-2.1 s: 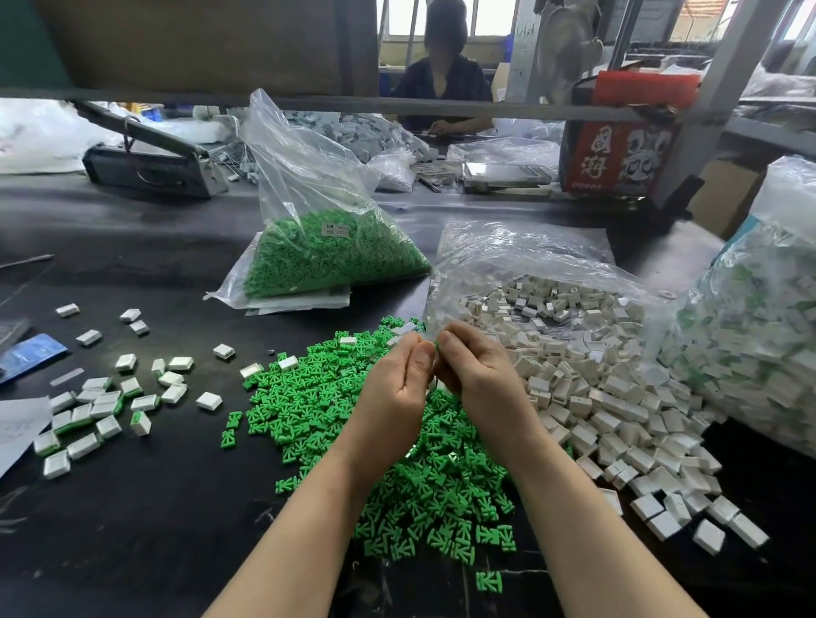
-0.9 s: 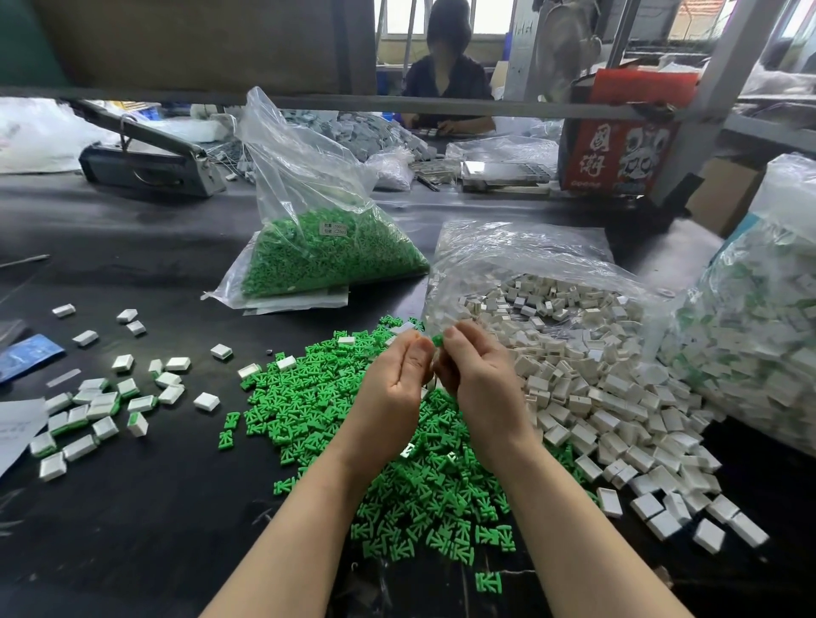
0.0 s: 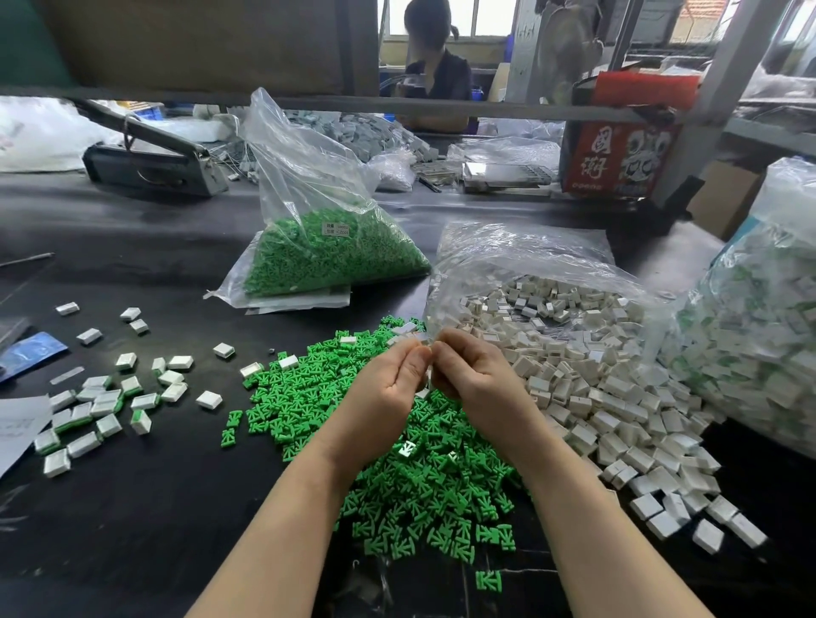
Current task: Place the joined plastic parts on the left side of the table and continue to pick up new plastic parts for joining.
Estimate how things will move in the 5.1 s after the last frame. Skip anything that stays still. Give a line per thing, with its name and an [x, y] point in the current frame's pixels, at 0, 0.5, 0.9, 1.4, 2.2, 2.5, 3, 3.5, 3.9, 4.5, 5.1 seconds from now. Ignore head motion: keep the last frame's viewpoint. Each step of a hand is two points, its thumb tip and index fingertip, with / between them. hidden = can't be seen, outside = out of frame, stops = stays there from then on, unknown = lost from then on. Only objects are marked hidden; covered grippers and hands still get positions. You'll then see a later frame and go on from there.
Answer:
left hand: [430, 345]/[445, 370] [435, 340]/[443, 357] [422, 333]/[432, 365] [428, 342]/[447, 362] [431, 339]/[446, 365] [434, 342]/[449, 367] [433, 346]/[455, 371] [421, 335]/[426, 371] [426, 336]/[453, 363] [410, 330]/[403, 368] [388, 322]/[392, 360]
right hand: [430, 347]/[433, 369] [431, 341]/[432, 370] [451, 325]/[441, 357] [431, 337]/[435, 366] [429, 339]/[430, 368] [431, 335]/[420, 371] [444, 331]/[430, 365] [448, 322]/[446, 362] [441, 324]/[434, 364] [437, 340]/[432, 325] [422, 398]/[416, 401]

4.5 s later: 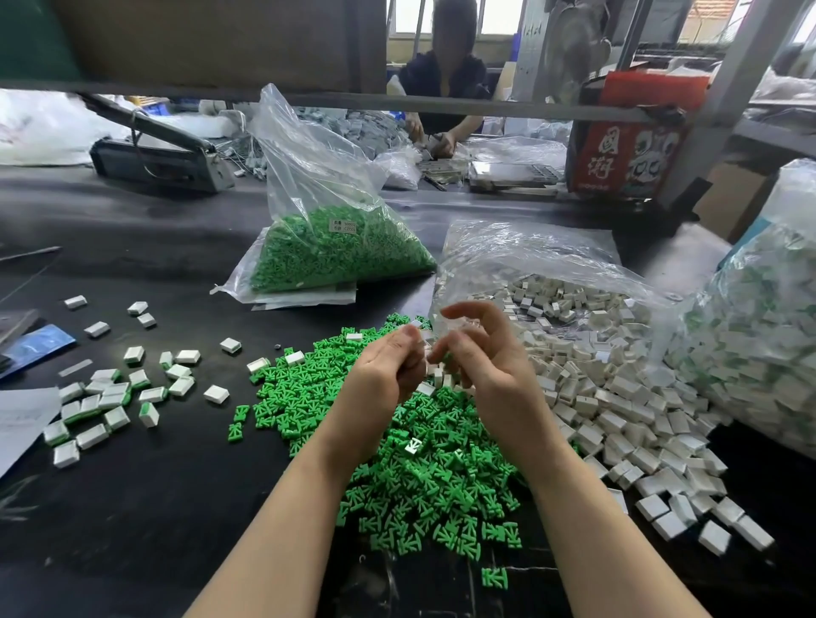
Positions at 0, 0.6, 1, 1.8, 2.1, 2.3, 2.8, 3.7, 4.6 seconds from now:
small white plastic housing: hidden hidden hidden [419, 337] [374, 329] [370, 325] [375, 327] [395, 299] [391, 343]
left hand: [419, 327]/[411, 365] [396, 319]/[400, 357] [397, 319]/[401, 357] [410, 329]/[437, 348] [372, 328]/[394, 340] [367, 329]/[384, 339] [371, 329]/[390, 340] [391, 297]/[415, 317] [395, 338]/[413, 339]
right hand: [445, 338]/[440, 323] [429, 396]/[423, 398] [432, 421]/[434, 413] [453, 353]/[455, 341] [425, 395]/[429, 396] [397, 420]/[408, 409] [409, 382]/[413, 384] [414, 389]/[396, 373] [416, 369]/[410, 359]

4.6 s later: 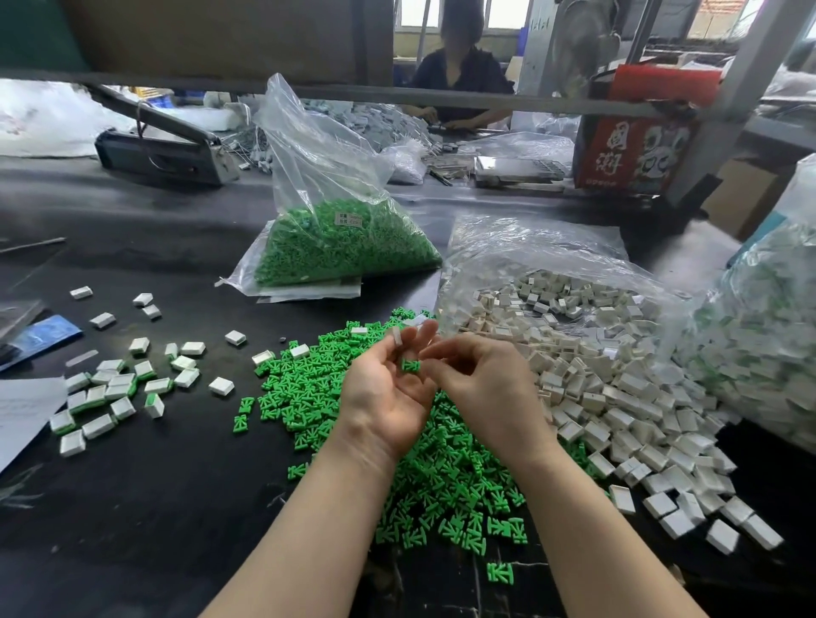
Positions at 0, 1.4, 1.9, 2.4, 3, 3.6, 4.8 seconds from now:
small green plastic clip: [412, 366] [457, 324] [454, 326] [448, 329] stops
left hand: [401, 332]/[420, 333] [451, 330]/[451, 360] [448, 331]/[438, 360] [443, 332]/[433, 357] [446, 333]/[440, 352] [437, 332]/[470, 358] [446, 333]/[446, 356]
right hand: [422, 363]/[416, 353] [458, 326]/[461, 323] [456, 328]/[465, 327] [453, 328]/[452, 320] [447, 335]/[448, 324] [456, 332]/[459, 319] [455, 325]/[441, 343]

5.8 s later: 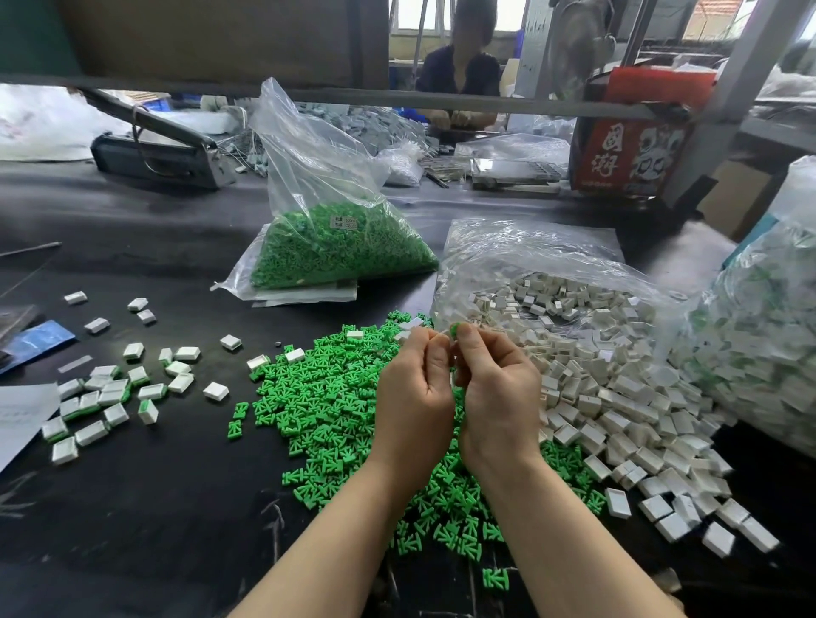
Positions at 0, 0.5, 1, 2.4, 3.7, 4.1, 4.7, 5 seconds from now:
small green plastic clip: [454, 330] [469, 330] [463, 328] [440, 336] hidden hidden [444, 321] [440, 319]
left hand: [443, 334]/[454, 359] [459, 338]/[467, 365] [454, 336]/[471, 358] [433, 338]/[423, 365] [438, 332]/[446, 353] [435, 332]/[448, 351] [429, 327]/[453, 339] [421, 329]/[443, 341]
right hand: [459, 326]/[450, 337] [478, 325]/[466, 338] [471, 322]/[462, 336] [443, 333]/[439, 338] [449, 329]/[449, 364] [449, 329]/[443, 363] [447, 329]/[446, 311] [440, 335]/[447, 304]

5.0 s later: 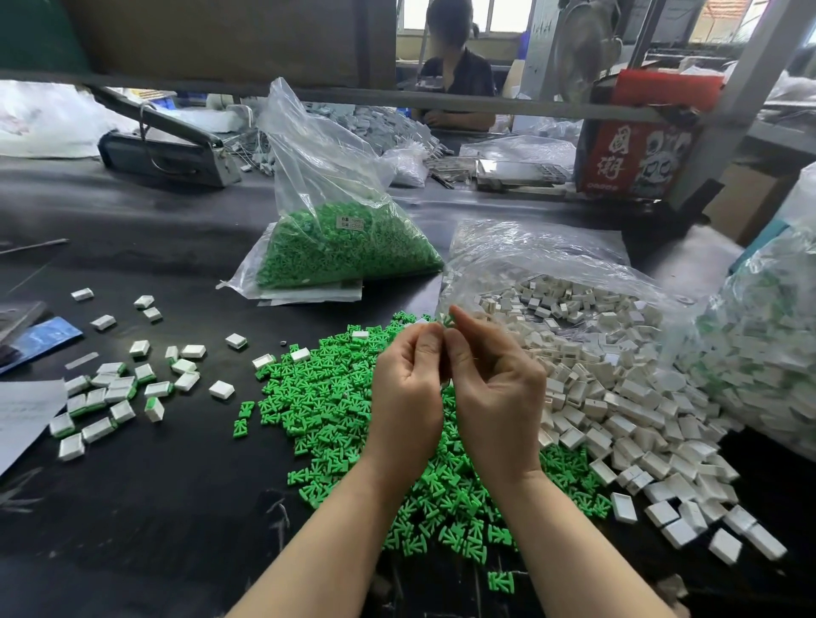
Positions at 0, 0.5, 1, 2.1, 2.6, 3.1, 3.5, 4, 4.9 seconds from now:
left hand: [428, 331]/[450, 343] [424, 329]/[448, 347] [428, 327]/[451, 345] [432, 330]/[452, 352] [443, 328]/[467, 304] [439, 332]/[469, 320] [437, 339]/[461, 334] [437, 342]/[463, 341] [435, 340]/[462, 330]
right hand: [447, 336]/[454, 306] [445, 340]/[452, 311] [443, 342]/[448, 312] [444, 339]/[452, 310] [450, 332]/[433, 346] [429, 344]/[416, 343] [428, 346]/[410, 350] [434, 347]/[413, 343] [435, 346]/[412, 348]

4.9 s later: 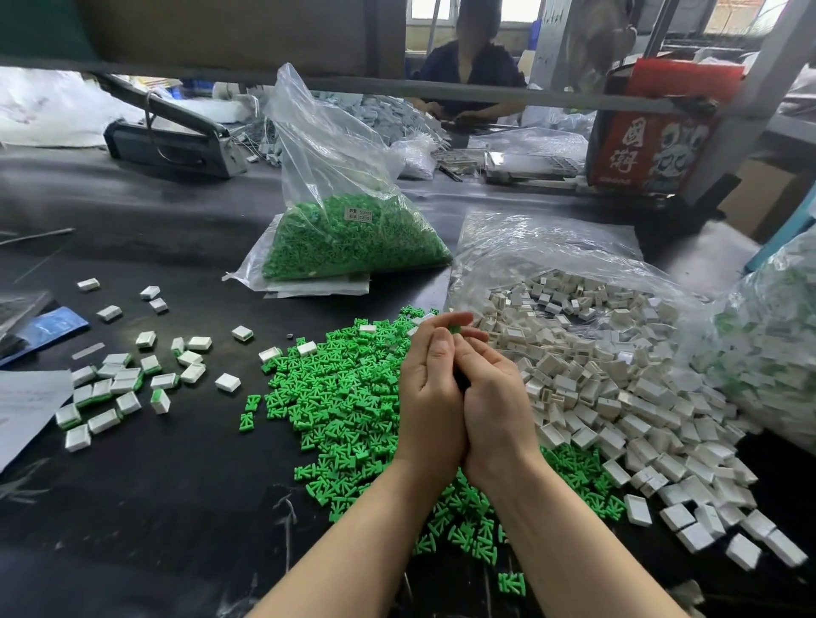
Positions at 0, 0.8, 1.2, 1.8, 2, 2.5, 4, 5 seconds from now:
small green plastic clip: hidden hidden hidden [446, 331] [471, 341] hidden hidden hidden
left hand: [445, 335]/[474, 325] [449, 345]/[481, 346] [446, 339]/[477, 338] [434, 327]/[447, 328] [379, 303]/[401, 305] [423, 368]/[424, 358] [435, 355]/[437, 357] [426, 323]/[435, 304]
right hand: [446, 342]/[422, 343] [441, 340]/[436, 342] [442, 344]/[421, 348] [444, 339]/[446, 365] [463, 349]/[451, 358] [483, 372]/[475, 369] [482, 369]/[483, 365] [439, 359]/[443, 352]

